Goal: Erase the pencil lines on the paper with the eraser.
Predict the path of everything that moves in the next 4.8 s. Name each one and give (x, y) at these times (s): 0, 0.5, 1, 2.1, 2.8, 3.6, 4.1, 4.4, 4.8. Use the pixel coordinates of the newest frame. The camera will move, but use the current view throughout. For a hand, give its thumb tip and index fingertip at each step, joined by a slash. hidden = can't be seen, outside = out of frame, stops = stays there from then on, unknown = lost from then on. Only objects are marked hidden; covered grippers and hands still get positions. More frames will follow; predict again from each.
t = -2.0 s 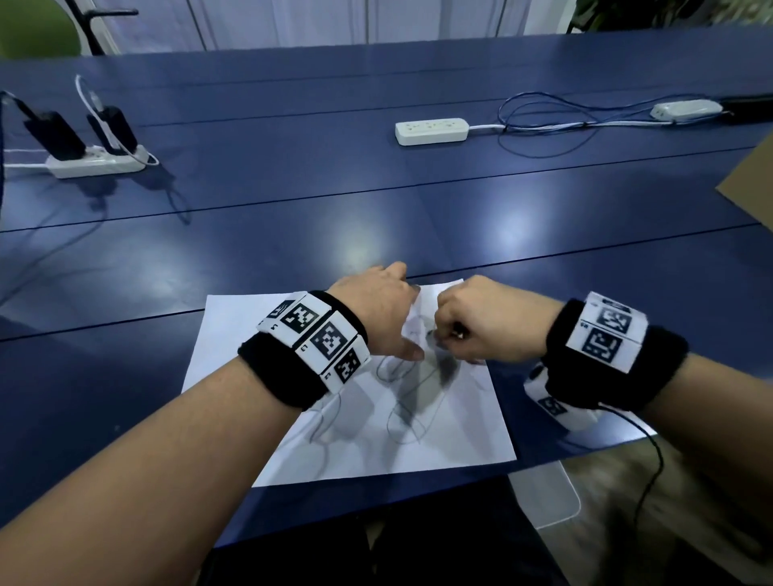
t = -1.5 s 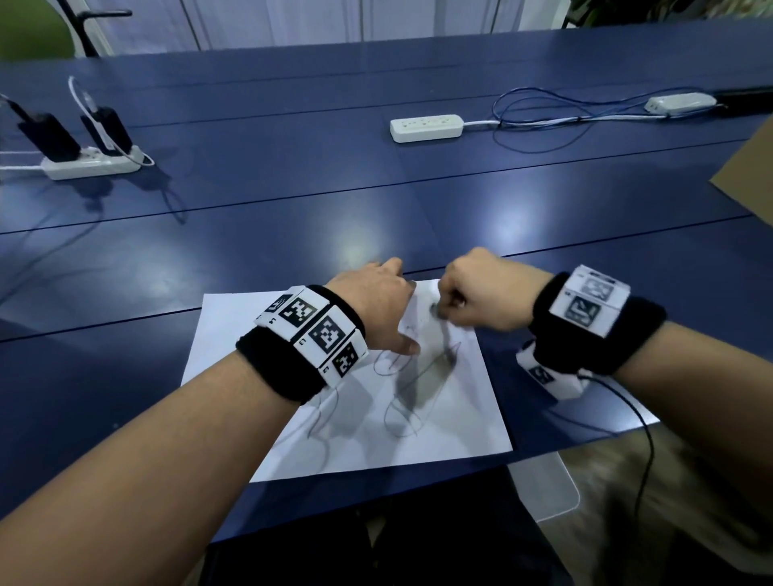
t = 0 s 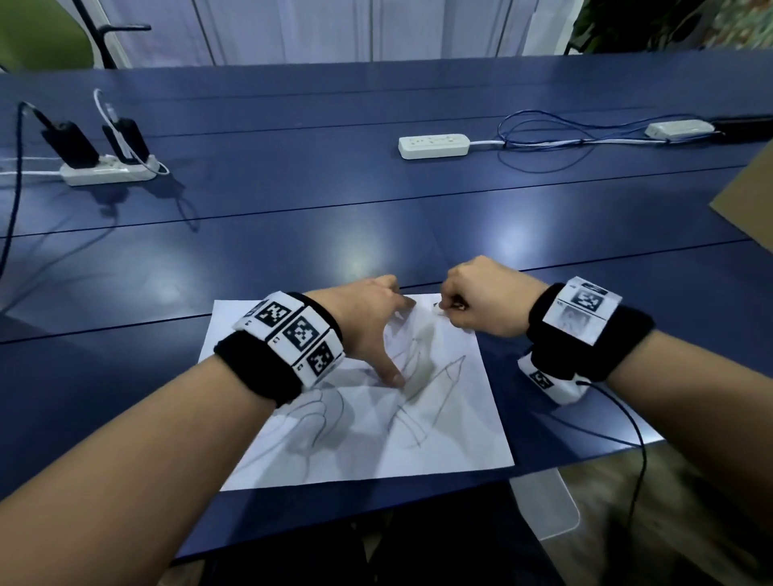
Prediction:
small white eraser: (438, 308) (421, 346) (414, 371) (420, 331) (406, 380) (399, 386) (398, 372) stops
left hand: (405, 383)/(408, 312) (411, 385)/(411, 306) (393, 398)/(410, 303) stops
right hand: (455, 313)/(456, 320) (443, 355)/(448, 361) (441, 378)/(444, 383) (441, 335)/(446, 342) (430, 381)/(431, 387) (425, 389)/(425, 394) (421, 378)/(419, 384) (420, 376)/(422, 383) (417, 373)/(419, 380)

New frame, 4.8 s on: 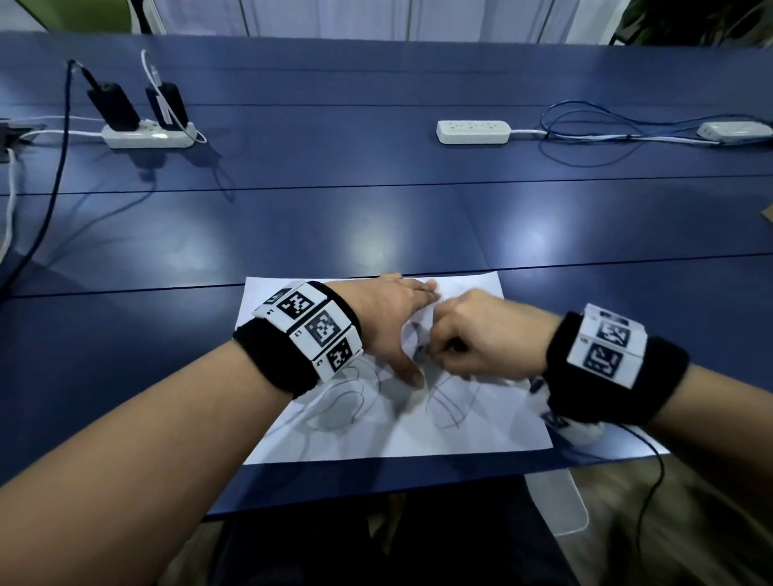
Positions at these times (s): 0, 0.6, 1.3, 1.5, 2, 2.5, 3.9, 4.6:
white paper sheet with pencil lines: (383, 361) (382, 360) (387, 356) (390, 345) stops
small white eraser: (429, 353) (432, 305) (428, 321) (427, 296) (433, 310) (422, 352) (441, 332) (441, 364)
left hand: (422, 384)/(439, 297) (428, 385)/(442, 310) (412, 392)/(412, 286) (412, 384)/(418, 280) (413, 383)/(417, 279) (413, 385)/(417, 280) (414, 385)/(418, 281) (414, 386)/(443, 297)
right hand: (451, 359)/(452, 366) (448, 313)/(430, 317) (444, 323)/(433, 327) (444, 294)/(431, 297) (450, 310)/(443, 316) (440, 355)/(423, 358) (455, 330)/(441, 333) (459, 361)/(441, 364)

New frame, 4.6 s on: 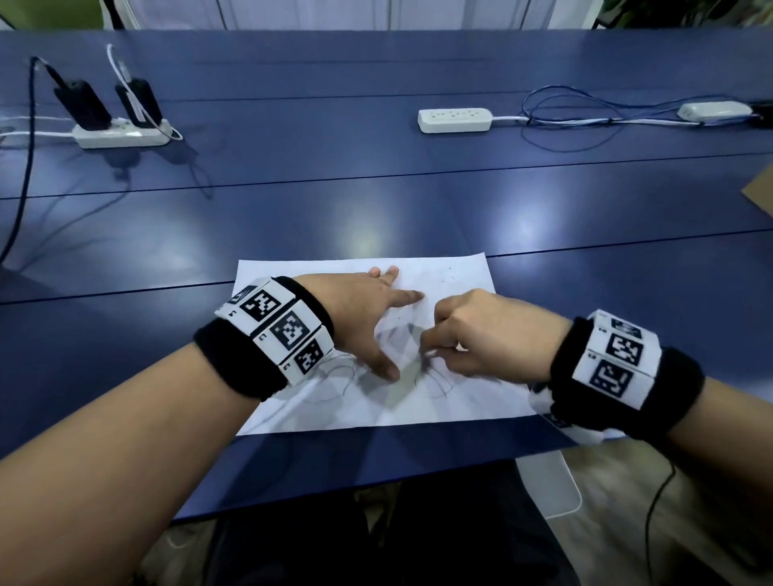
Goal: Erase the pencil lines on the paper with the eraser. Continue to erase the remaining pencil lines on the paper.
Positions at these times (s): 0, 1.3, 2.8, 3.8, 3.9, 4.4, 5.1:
white paper sheet with pencil lines: (371, 338) (370, 337) (405, 349) (447, 330) stops
small white eraser: (425, 354) (430, 330) (439, 311) (393, 381) (393, 374) (393, 341) (387, 383)
left hand: (399, 377)/(426, 287) (399, 378)/(426, 287) (301, 419)/(333, 307) (366, 406)/(372, 286) (366, 404)/(374, 284) stops
right hand: (442, 350)/(425, 353) (448, 330)/(437, 335) (439, 305)/(450, 299) (404, 389)/(410, 387) (405, 378)/(414, 379) (409, 345)/(412, 352) (401, 387)/(407, 394)

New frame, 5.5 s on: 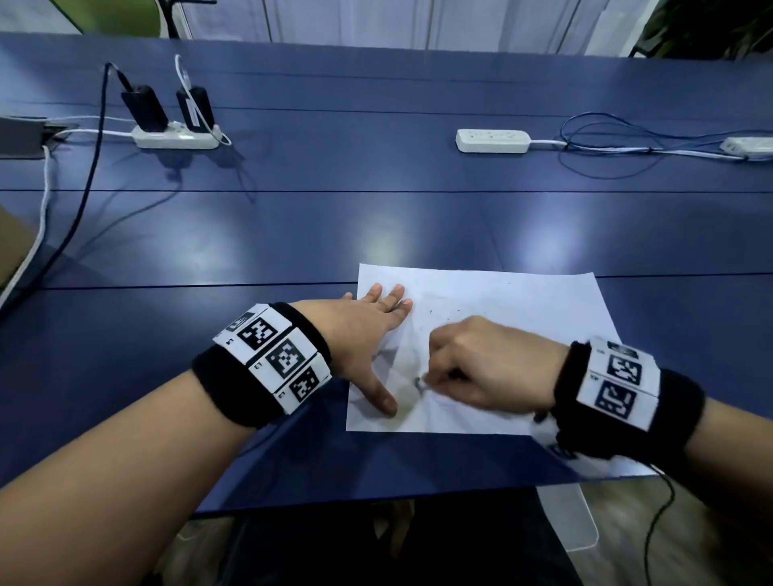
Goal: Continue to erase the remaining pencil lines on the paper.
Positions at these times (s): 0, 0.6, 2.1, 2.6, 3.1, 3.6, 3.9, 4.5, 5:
small white eraser: (422, 382) (434, 356) (444, 364) (429, 401) (423, 391) (453, 356) (438, 410) (452, 361) (465, 336)
right hand: (434, 385)/(442, 393) (442, 358)/(436, 364) (454, 364)/(465, 376) (444, 404)/(448, 414) (432, 392)/(442, 403) (462, 356)/(471, 369) (448, 419)/(457, 430) (462, 365)/(467, 376) (476, 335)/(484, 347)

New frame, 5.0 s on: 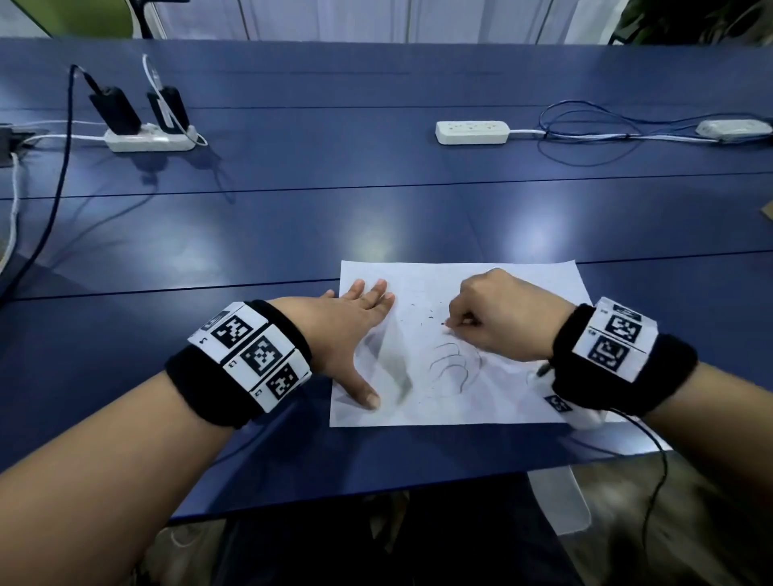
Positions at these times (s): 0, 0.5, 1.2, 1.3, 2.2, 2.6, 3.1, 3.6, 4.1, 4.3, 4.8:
white paper sheet with pencil lines: (471, 338) (470, 337) (470, 337) (470, 337) (457, 338) stops
small white eraser: (447, 327) (442, 339) (445, 336) (452, 320) (446, 324) (443, 344) (443, 324) (433, 348) (430, 389) (439, 332) (448, 345)
left hand: (376, 406)/(393, 290) (376, 406)/(392, 291) (377, 407)/(392, 291) (376, 406)/(391, 290) (412, 394)/(413, 302) (409, 395)/(420, 308) (408, 394)/(421, 308) (409, 393)/(420, 307) (408, 395)/(426, 310) (410, 392)/(433, 311) (410, 393)/(433, 309)
right hand: (457, 326)/(467, 337) (453, 341)/(458, 352) (453, 339)/(463, 350) (462, 316)/(474, 330) (464, 317)/(445, 325) (460, 346)/(454, 354) (460, 327)/(456, 336) (450, 351)/(446, 363) (453, 397)/(448, 404) (453, 332)/(449, 341) (464, 351)/(462, 358)

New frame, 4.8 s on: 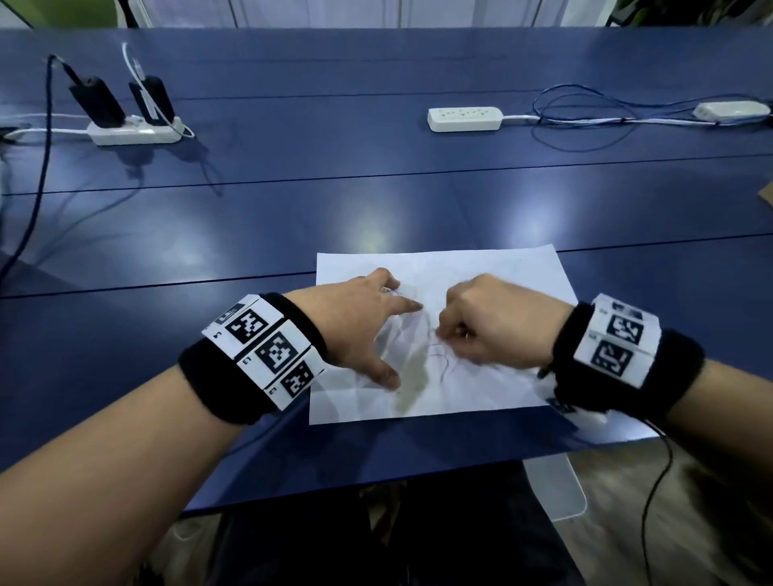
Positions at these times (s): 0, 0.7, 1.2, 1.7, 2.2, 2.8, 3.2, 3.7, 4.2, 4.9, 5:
small white eraser: (438, 336) (443, 317) (442, 331) (420, 377) (434, 342) (422, 380) (422, 404) (449, 333) (449, 349) (450, 345) (444, 384)
left hand: (401, 385)/(424, 299) (400, 385)/(423, 301) (398, 388)/(421, 301) (398, 393)/(420, 301) (398, 391)/(422, 301) (400, 391)/(421, 301) (413, 405)/(418, 305) stops
right hand: (455, 342)/(453, 348) (460, 316)/(456, 325) (458, 340)/(455, 348) (441, 387)/(421, 390) (449, 348)/(435, 351) (441, 380)/(427, 385) (448, 415)/(441, 419) (466, 340)/(461, 345) (468, 357)/(459, 359) (470, 355)/(464, 359) (468, 399)/(465, 403)

